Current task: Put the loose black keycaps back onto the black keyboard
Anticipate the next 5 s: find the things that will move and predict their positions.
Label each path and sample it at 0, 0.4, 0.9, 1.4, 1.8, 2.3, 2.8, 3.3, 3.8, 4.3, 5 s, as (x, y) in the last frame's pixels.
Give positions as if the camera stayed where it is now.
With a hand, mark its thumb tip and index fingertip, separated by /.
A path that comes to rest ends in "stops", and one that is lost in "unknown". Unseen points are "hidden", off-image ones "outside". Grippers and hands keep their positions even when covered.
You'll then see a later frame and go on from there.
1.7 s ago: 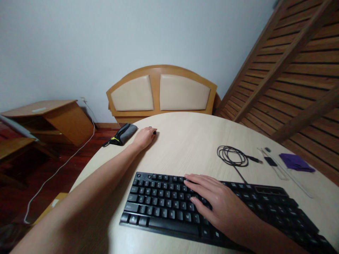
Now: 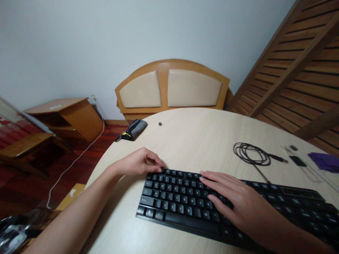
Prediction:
black keycap: (160, 123) (160, 123) (160, 123) (160, 123) (160, 123) (160, 123) (160, 123) (160, 123) (160, 123) (161, 124) (152, 146)
left hand: (163, 171)/(166, 171) (161, 173)/(165, 175) (163, 173)/(166, 172) (163, 173)/(164, 172) (163, 173)/(165, 172) (162, 172)/(164, 173) (162, 172)/(165, 172) (165, 173)/(165, 174) (160, 143)/(159, 140) (162, 127)/(161, 121) (152, 146)/(156, 145)

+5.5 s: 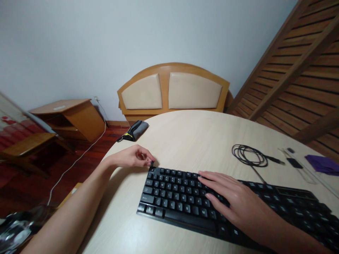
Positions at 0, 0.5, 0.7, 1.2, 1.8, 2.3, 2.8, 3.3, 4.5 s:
black keycap: (152, 164) (152, 167) (152, 167) (151, 168) (151, 168) (152, 168) (152, 169) (153, 170) (152, 149)
left hand: (150, 167)/(155, 165) (151, 169)/(156, 170) (149, 169)/(155, 170) (151, 172)/(154, 171) (152, 171)/(153, 170) (150, 169)/(155, 171) (152, 170)/(152, 172) (151, 169)/(150, 174) (191, 232)/(199, 173)
right hand: (210, 192)/(197, 180) (209, 191)/(197, 179) (210, 191)/(197, 180) (210, 191)/(197, 180) (210, 191)/(198, 180) (209, 190)/(197, 179) (210, 190)/(197, 180) (210, 191)/(197, 180) (213, 188)/(204, 177)

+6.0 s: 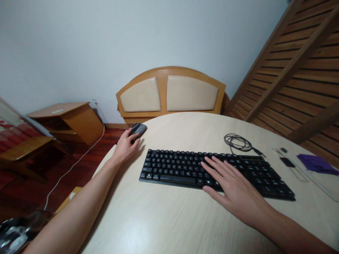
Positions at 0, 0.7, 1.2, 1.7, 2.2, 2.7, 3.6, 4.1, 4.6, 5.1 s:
gray and yellow cleaning cloth: (137, 131) (138, 133) (140, 132) (142, 134) (143, 135) (145, 135) (146, 135) (135, 132) (143, 135) (156, 131)
left hand: (140, 139)/(139, 134) (139, 139)/(136, 136) (142, 143)/(142, 138) (140, 136)/(136, 131) (137, 140)/(138, 133) (146, 141)/(141, 130) (140, 136)/(139, 136) (120, 120)/(119, 119) (147, 145)/(145, 140) (145, 134)/(146, 127)

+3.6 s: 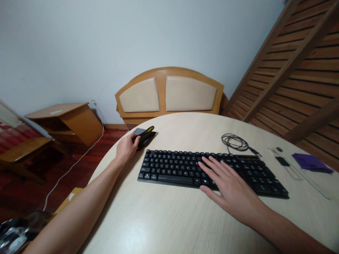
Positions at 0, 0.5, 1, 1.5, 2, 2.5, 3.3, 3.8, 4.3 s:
gray and yellow cleaning cloth: (144, 136) (134, 133) (141, 136) (152, 132) (202, 185) (207, 209) (194, 199) (202, 198) (204, 196)
left hand: (139, 137)/(138, 137) (119, 121)/(118, 120) (146, 146)/(145, 141) (144, 135)/(144, 128) (189, 176)/(190, 157) (202, 207)/(205, 182) (187, 173)/(186, 173) (185, 177)/(182, 173) (178, 166)/(177, 168)

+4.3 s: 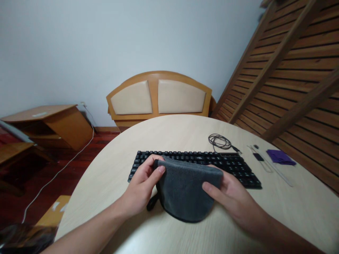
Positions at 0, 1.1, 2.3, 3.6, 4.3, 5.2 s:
gray and yellow cleaning cloth: (187, 189) (180, 183) (175, 190) (136, 151) (133, 171) (137, 157)
left hand: (165, 164)/(165, 166) (166, 171)/(165, 154) (173, 175)/(175, 161) (132, 154)/(142, 146) (123, 175)/(140, 167) (134, 161)/(147, 152)
right hand: (199, 180)/(196, 172) (198, 175)/(190, 168) (196, 209)/(185, 175) (191, 183)/(187, 162) stops

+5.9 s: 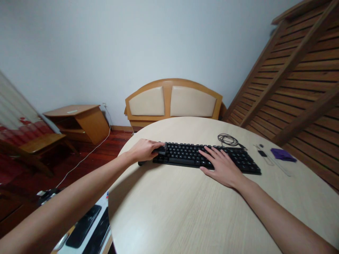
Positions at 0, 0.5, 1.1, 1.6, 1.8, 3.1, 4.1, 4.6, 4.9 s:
gray and yellow cleaning cloth: (157, 150) (162, 148) (158, 157) (153, 161) (154, 161) (158, 157) (162, 146) (160, 156) (157, 147)
left hand: (154, 152)/(164, 145) (160, 151)/(169, 146) (155, 164)/(167, 157) (154, 165)/(160, 156) (158, 164)/(160, 160) (162, 161)/(165, 158) (161, 149)/(168, 144) (157, 162)/(168, 156) (154, 149)/(161, 142)

